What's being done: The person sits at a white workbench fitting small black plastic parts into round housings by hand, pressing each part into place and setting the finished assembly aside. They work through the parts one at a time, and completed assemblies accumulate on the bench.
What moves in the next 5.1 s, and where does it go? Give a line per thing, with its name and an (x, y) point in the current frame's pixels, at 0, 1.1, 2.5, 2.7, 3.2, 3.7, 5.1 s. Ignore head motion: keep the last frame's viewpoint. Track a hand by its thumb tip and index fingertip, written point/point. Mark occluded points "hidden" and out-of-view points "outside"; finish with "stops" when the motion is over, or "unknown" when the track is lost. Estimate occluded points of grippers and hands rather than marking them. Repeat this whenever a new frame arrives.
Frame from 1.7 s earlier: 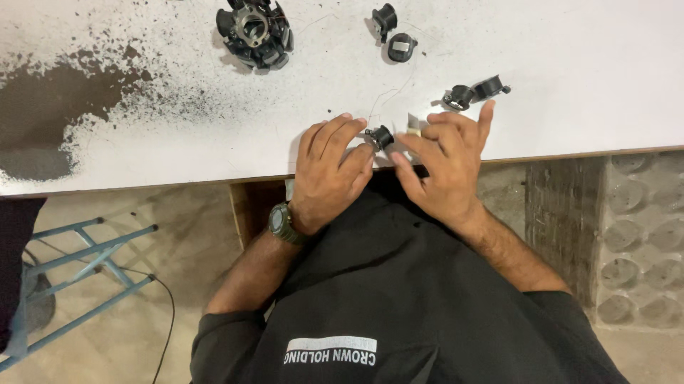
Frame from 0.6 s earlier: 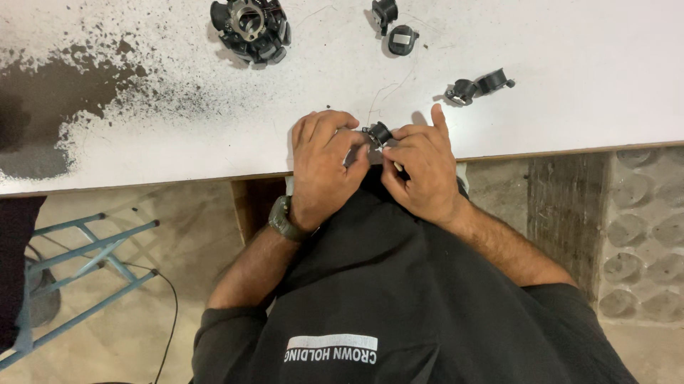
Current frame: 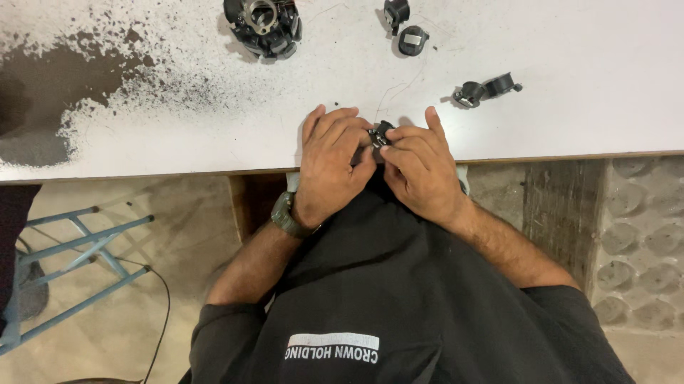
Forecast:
small blade with taped handle: hidden (411, 121) hidden hidden (452, 127) (432, 106) (407, 167)
small black plastic bobbin: (383, 133) (385, 141) (391, 145) (392, 146) (442, 98) (455, 80) (455, 80)
small black plastic bobbin: (411, 41) (411, 41) (411, 41) (411, 41) (411, 41) (376, 128) (387, 134)
left hand: (367, 148)/(367, 141) (366, 158)/(373, 146) (375, 154)/(369, 151) (376, 153)/(371, 151) (417, 92)/(382, 79) (370, 132)/(381, 101) (373, 153)/(373, 151)
right hand: (390, 155)/(387, 154) (386, 156)/(400, 134) (393, 166)/(396, 162) (394, 164)/(399, 162) (440, 125)/(442, 115) (417, 150)/(419, 122) (397, 162)/(399, 155)

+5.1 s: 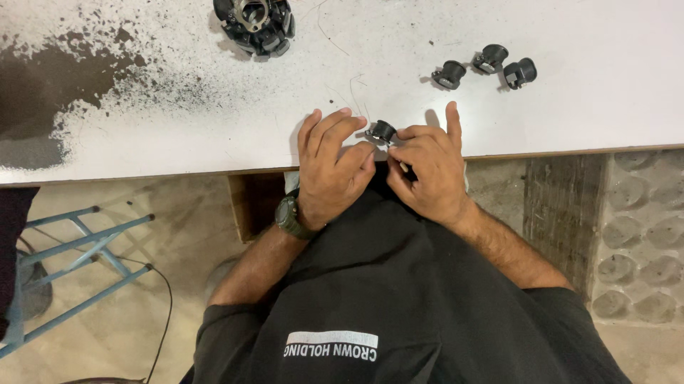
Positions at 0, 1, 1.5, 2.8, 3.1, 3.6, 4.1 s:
small blade with taped handle: (403, 165) (397, 163) (395, 165) (397, 114) (397, 119) (394, 121) hidden
left hand: (368, 151)/(367, 149) (369, 153)/(364, 156) (362, 151)/(358, 147) (358, 151)/(361, 138) (357, 157)/(363, 146) (356, 149)/(354, 144) (360, 152)/(355, 148)
right hand: (392, 160)/(394, 153) (385, 158)/(386, 151) (386, 158)/(387, 154) (375, 154)/(385, 129) (376, 154)/(388, 132) (379, 157)/(386, 132) (384, 165)/(384, 159)

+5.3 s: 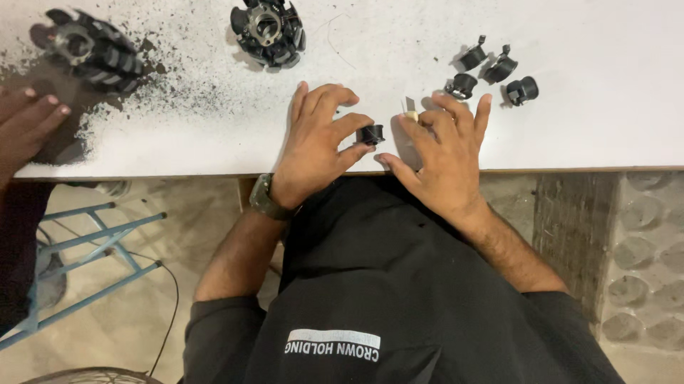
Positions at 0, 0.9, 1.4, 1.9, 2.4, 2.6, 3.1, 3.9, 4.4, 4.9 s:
small blade with taped handle: (411, 111) (408, 133) (397, 175) (394, 175) (395, 176) (393, 176) (396, 177) (407, 129) (397, 134) (394, 136)
small black plastic bobbin: (370, 134) (377, 148) (376, 147) (377, 147) (378, 146) (377, 148) (377, 147) (375, 142) (380, 154) (382, 155)
left hand: (369, 151)/(369, 124) (365, 165)/(363, 159) (363, 165)/(364, 162) (365, 160)/(365, 156) (364, 163)/(363, 161) (371, 168)/(369, 162) (362, 160)/(360, 155) (358, 163)/(364, 126) (362, 159)/(362, 153) (369, 165)/(371, 158)
right hand: (384, 159)/(398, 123) (393, 166)/(400, 153) (391, 171)/(392, 165) (387, 171)/(389, 168) (386, 169)/(390, 167) (384, 170)/(388, 168) (388, 170)/(391, 171) (393, 160)/(394, 143) (381, 168)/(388, 145) (381, 171)/(388, 146)

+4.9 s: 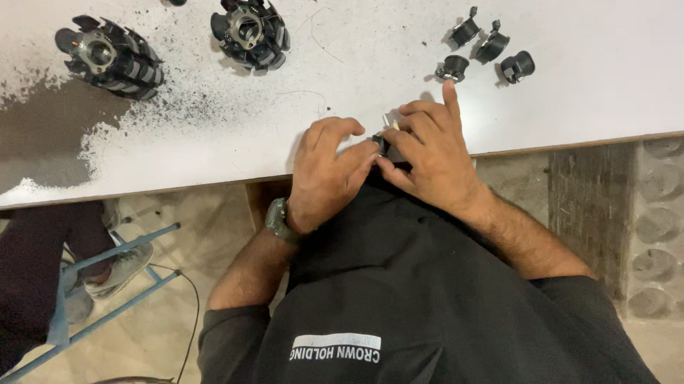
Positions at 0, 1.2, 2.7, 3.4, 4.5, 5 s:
small blade with taped handle: (392, 123) (389, 152) outside (332, 148) (435, 120) (402, 137)
round black stator housing with metal hub: (248, 32) (248, 32) (248, 32) (250, 22) (374, 128) (377, 130)
left hand: (369, 155)/(370, 148) (368, 154)/(358, 150) outside (283, 18)/outside (393, 154)/(378, 96) (377, 132)/(373, 122)
right hand: (382, 160)/(387, 134) (388, 161)/(387, 162) outside (335, 156)/(334, 152) (433, 132)/(453, 117) (401, 143)/(410, 132)

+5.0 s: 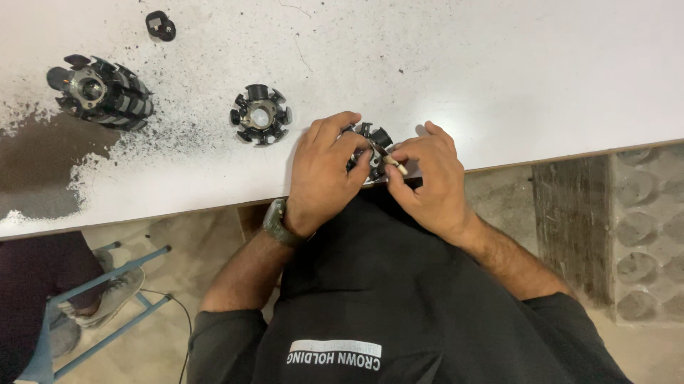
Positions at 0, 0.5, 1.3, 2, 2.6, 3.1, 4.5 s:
small blade with taped handle: (391, 160) (391, 167) (396, 164) (404, 161) (399, 158) (398, 166) (455, 102)
round black stator housing with metal hub: (367, 154) (364, 154) (368, 151) (368, 157) (364, 156) (367, 159) (437, 102)
left hand: (367, 156)/(362, 147) (364, 161)/(361, 153) (366, 153)/(360, 149) (359, 154)/(355, 127) (356, 147)/(357, 135) (358, 150)/(359, 138) (299, 126)/(230, 70)
right hand: (391, 166)/(398, 155) (384, 165)/(388, 154) (387, 161)/(390, 153) (395, 158)/(401, 149) (389, 156)/(393, 150) (386, 164)/(389, 157) (447, 100)/(451, 98)

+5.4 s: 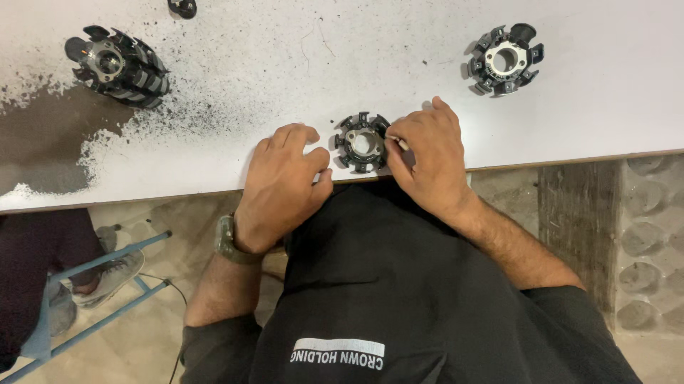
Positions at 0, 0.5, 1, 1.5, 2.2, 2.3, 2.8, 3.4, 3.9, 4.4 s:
small blade with taped handle: (402, 143) (396, 151) (392, 149) (393, 146) (386, 155) (386, 154) (397, 145) (400, 139) (392, 156) (394, 157)
left hand: (332, 170)/(328, 159) (370, 147)/(364, 134) (372, 147)/(367, 139) (365, 139)/(359, 141) (361, 141)/(356, 144) (359, 142)/(353, 144) (358, 139)/(359, 121) (361, 149)/(359, 138) (356, 142)/(354, 135) (354, 144)/(351, 133)
right hand: (392, 144)/(393, 132) (391, 151)/(392, 140) (386, 148)/(388, 138) (387, 146)/(388, 137) (382, 149)/(379, 144) (383, 151)/(379, 145) (390, 144)/(391, 135) (391, 140)/(392, 132) (383, 156)/(384, 147) (384, 155)/(388, 150)

